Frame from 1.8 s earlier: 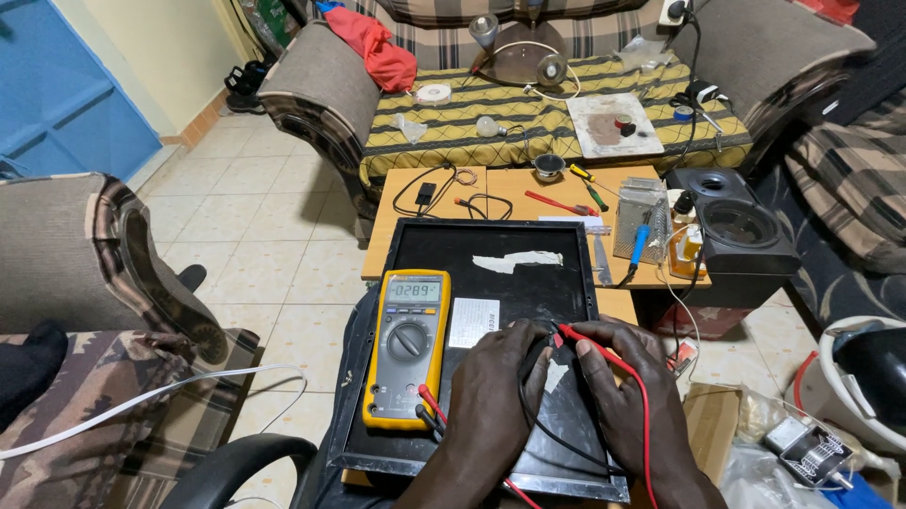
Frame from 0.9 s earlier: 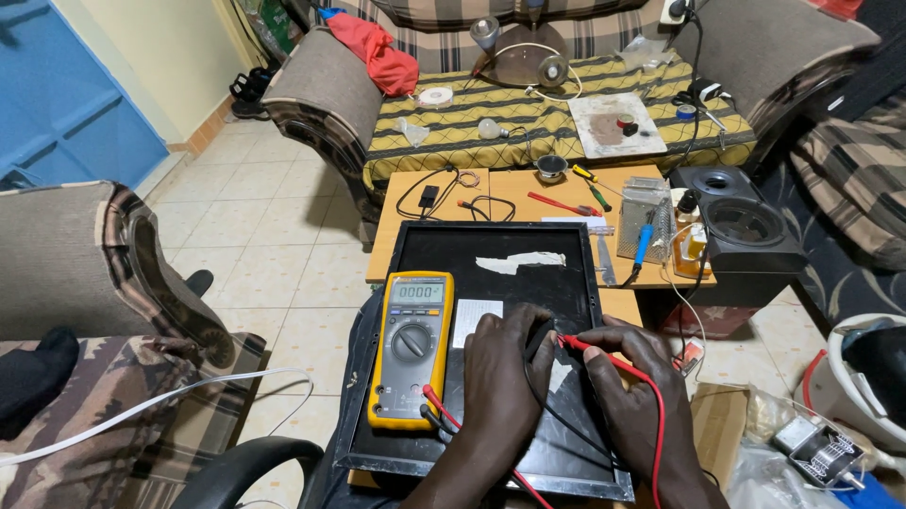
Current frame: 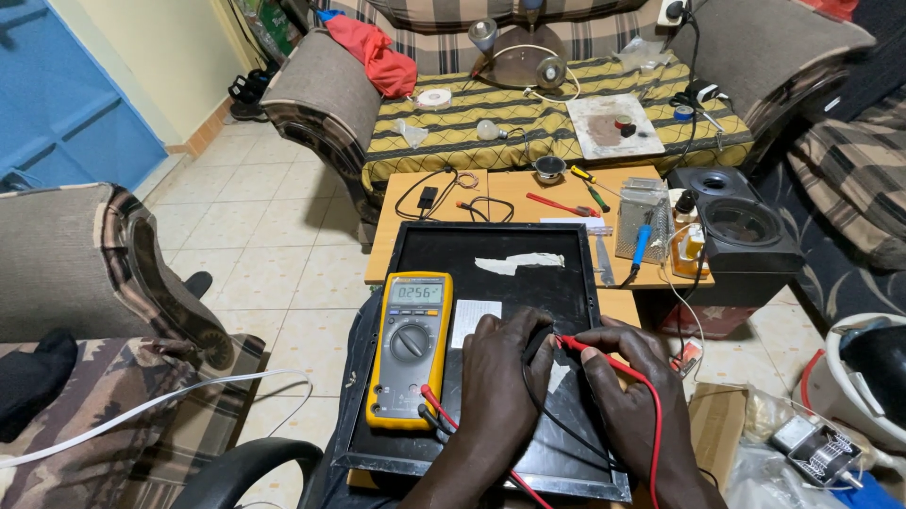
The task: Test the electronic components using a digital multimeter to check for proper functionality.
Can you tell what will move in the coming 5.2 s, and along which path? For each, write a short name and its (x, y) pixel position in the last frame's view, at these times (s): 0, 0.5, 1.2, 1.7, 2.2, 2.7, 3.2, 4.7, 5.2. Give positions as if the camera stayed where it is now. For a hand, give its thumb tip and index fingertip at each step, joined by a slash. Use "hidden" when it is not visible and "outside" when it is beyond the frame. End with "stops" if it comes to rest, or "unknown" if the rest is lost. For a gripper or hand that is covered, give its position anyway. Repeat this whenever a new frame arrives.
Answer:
red test probe: (587, 349) (588, 349) (587, 349) (609, 343) (641, 340) (685, 339) (706, 322) (514, 351) (526, 325)
black test probe: (537, 344) (537, 344) (536, 344) (526, 338) (596, 360) (665, 337) (674, 318) hidden (515, 333)
left hand: (555, 337)/(557, 329) (555, 338)/(555, 329) (556, 339)/(555, 327) (537, 323)/(534, 309) (589, 345)/(594, 296) (571, 404)/(574, 367) (425, 370)/(417, 339) (381, 324)/(372, 314) (413, 341)/(381, 308)
right hand: (591, 356)/(578, 344) (591, 356)/(578, 345) (592, 355)/(578, 345) (615, 339)/(606, 324) (607, 343)/(605, 298) (666, 339)/(668, 313) (659, 344)/(686, 298) (530, 387)/(518, 340) (535, 349)/(536, 302)

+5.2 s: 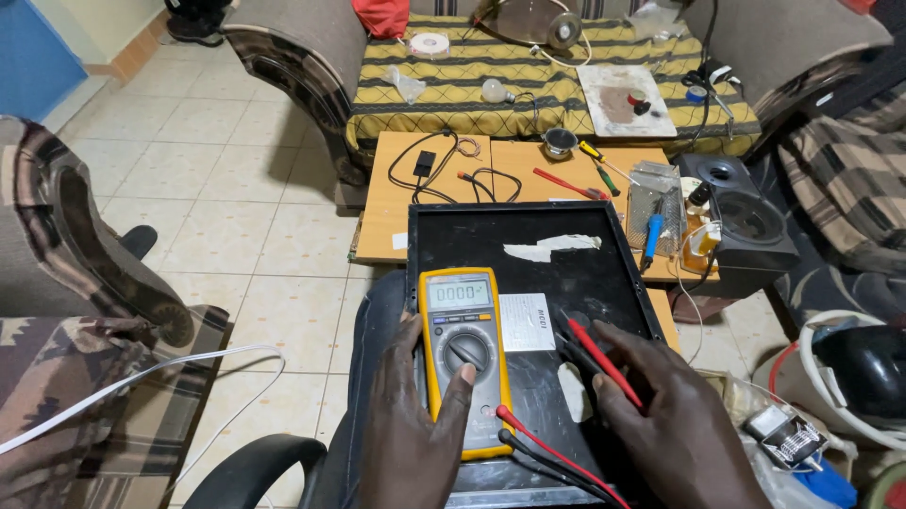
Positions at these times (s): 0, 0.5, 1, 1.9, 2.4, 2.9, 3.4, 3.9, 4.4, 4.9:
red test probe: (592, 348) (643, 330) (658, 334) (645, 350) (644, 356) (643, 355) (653, 352) (663, 352) (670, 351) (678, 357)
black test probe: (578, 356) (633, 340) (666, 359) (660, 375) (662, 383) (661, 383) (672, 383) (680, 384) (687, 384) (699, 379)
left hand: (466, 366)/(418, 319) (501, 384)/(417, 311) (489, 387)/(422, 319) (492, 390)/(432, 320) (494, 393)/(431, 321) (495, 394)/(432, 322) (494, 394)/(434, 322) (494, 394)/(434, 322) (498, 392)/(433, 322) (550, 390)/(475, 303)
right hand: (606, 379)/(601, 321) (651, 363)/(662, 353) (660, 370)/(672, 362) (645, 375)/(661, 374) (643, 376)/(660, 378) (642, 376)/(659, 379) (655, 379)/(662, 375) (669, 387)/(670, 378) (674, 385)/(674, 370) (684, 375)/(687, 364)

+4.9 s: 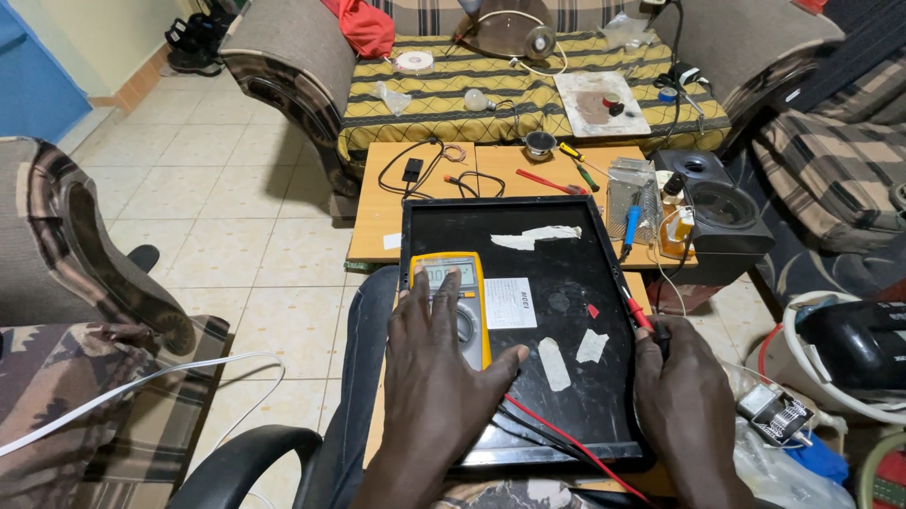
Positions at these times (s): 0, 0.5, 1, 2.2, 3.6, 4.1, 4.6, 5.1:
yellow digital multimeter: (450, 331) (450, 329) (455, 325) (464, 283) (463, 295) (466, 288) (469, 286) (470, 279)
red test probe: (641, 318) (650, 323) (663, 328) (646, 173) (550, 169) (536, 170) (529, 180) (523, 192)
flat black framed panel: (515, 321) (521, 320) (528, 317) (540, 170) (482, 173) (473, 174) (469, 178) (464, 187)
left hand: (520, 349)/(448, 274) (499, 353)/(443, 270) (497, 351)/(450, 276) (498, 328)/(471, 239) (475, 319)/(468, 271) (459, 306)/(473, 270) (474, 305)/(480, 266) (478, 299)/(481, 262)
right hand: (646, 332)/(651, 326) (643, 325)/(651, 349) (634, 324)/(632, 363) (621, 175)/(630, 205) (534, 168)/(534, 187) (523, 170)/(522, 191) (520, 183)/(524, 198) (517, 197)/(531, 210)

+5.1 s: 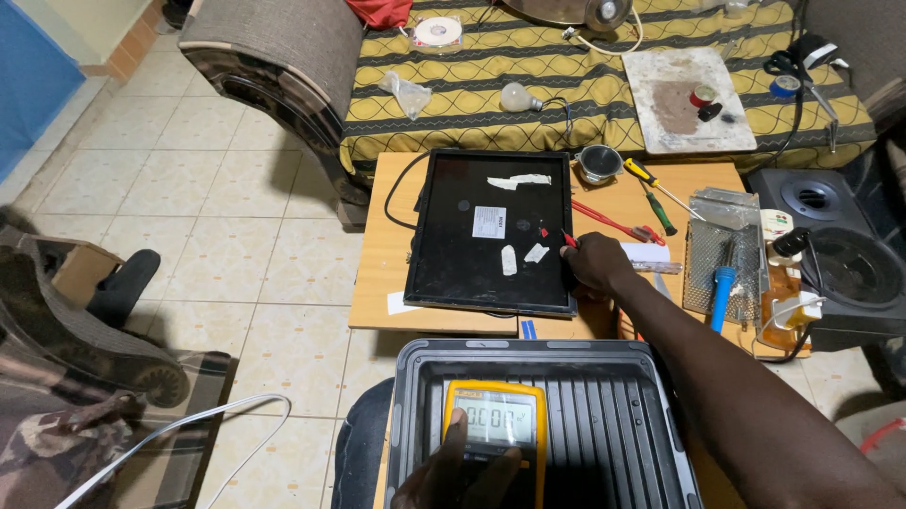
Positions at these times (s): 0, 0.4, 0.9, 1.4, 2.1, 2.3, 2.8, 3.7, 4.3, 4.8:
yellow digital multimeter: (494, 455) (490, 460) (499, 503) outside outside outside outside outside outside outside
red test probe: (571, 240) (583, 239) (664, 302) outside outside outside outside outside outside outside
left hand: (505, 472)/(512, 450) (510, 484)/(510, 446) outside/(518, 486) outside outside outside outside outside outside outside
right hand: (562, 248)/(580, 265) (582, 248)/(594, 268) (654, 312)/(669, 338) outside/(752, 502) outside outside outside outside outside outside

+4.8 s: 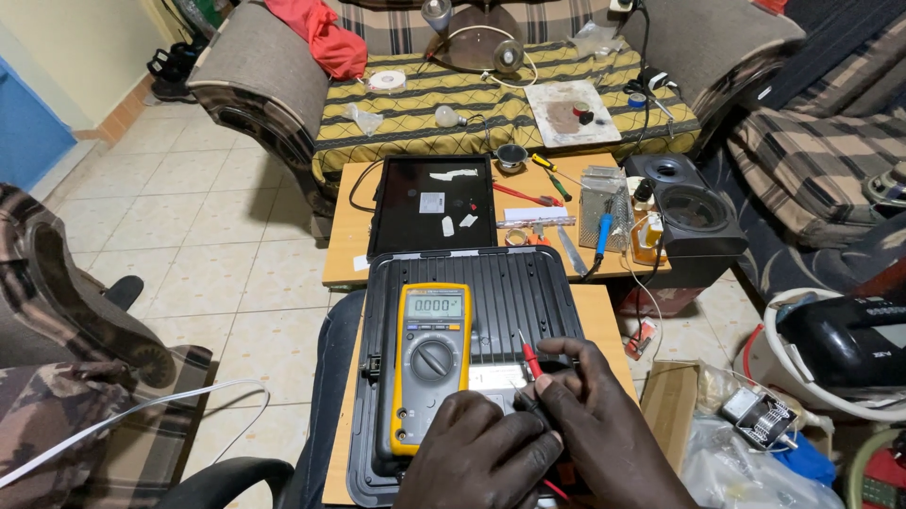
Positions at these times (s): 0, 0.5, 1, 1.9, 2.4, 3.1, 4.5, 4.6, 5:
yellow digital multimeter: (430, 363) (430, 363) (430, 363) (430, 363) (430, 363) (438, 355) (443, 353) (452, 349) (460, 337)
red test probe: (534, 363) (537, 379) (614, 335) (638, 336) (612, 353) (607, 360) (602, 356) stops
black test probe: (535, 410) (544, 450) (459, 415) (424, 379) (429, 386) (425, 366) (419, 379) (429, 378) (443, 350)
left hand: (557, 458)/(556, 432) (553, 449)/(553, 438) (479, 438)/(474, 410) (475, 423)/(470, 409) (521, 482)/(480, 421) (472, 452)/(480, 397) (463, 449)/(482, 407) (473, 448)/(491, 407) (488, 421)/(501, 377)
right hand: (544, 376)/(533, 352) (544, 371)/(513, 364) (609, 324)/(604, 340) (618, 317)/(603, 332) (586, 340)/(590, 340) (583, 344)/(583, 339) (576, 359)/(575, 332) (579, 366)/(573, 333) (579, 360)/(580, 338)

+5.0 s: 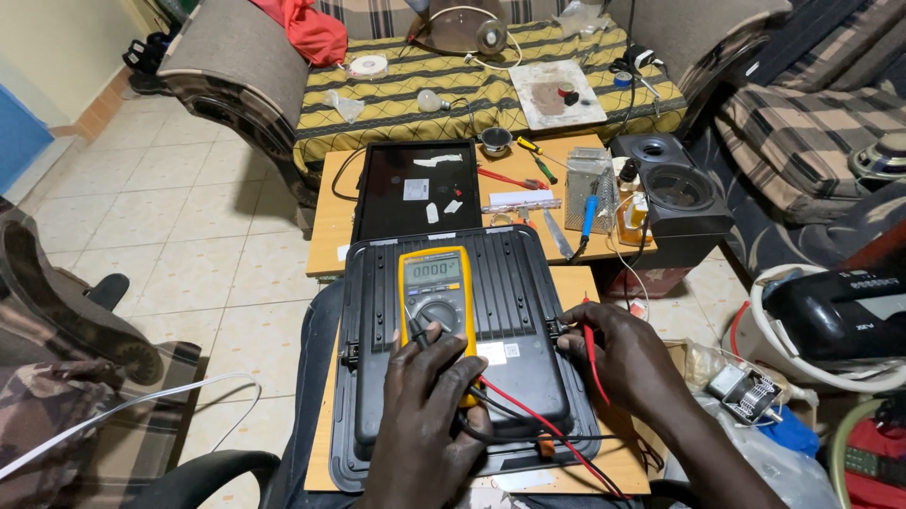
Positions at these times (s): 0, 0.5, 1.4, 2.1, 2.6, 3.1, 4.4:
left hand: (468, 406)/(480, 361) (476, 398)/(483, 353) (475, 392)/(479, 346) (476, 393)/(480, 346) (479, 393)/(477, 340) (483, 394)/(469, 335) (486, 391)/(471, 341)
right hand: (562, 342)/(564, 320) (564, 325)/(559, 324) stops

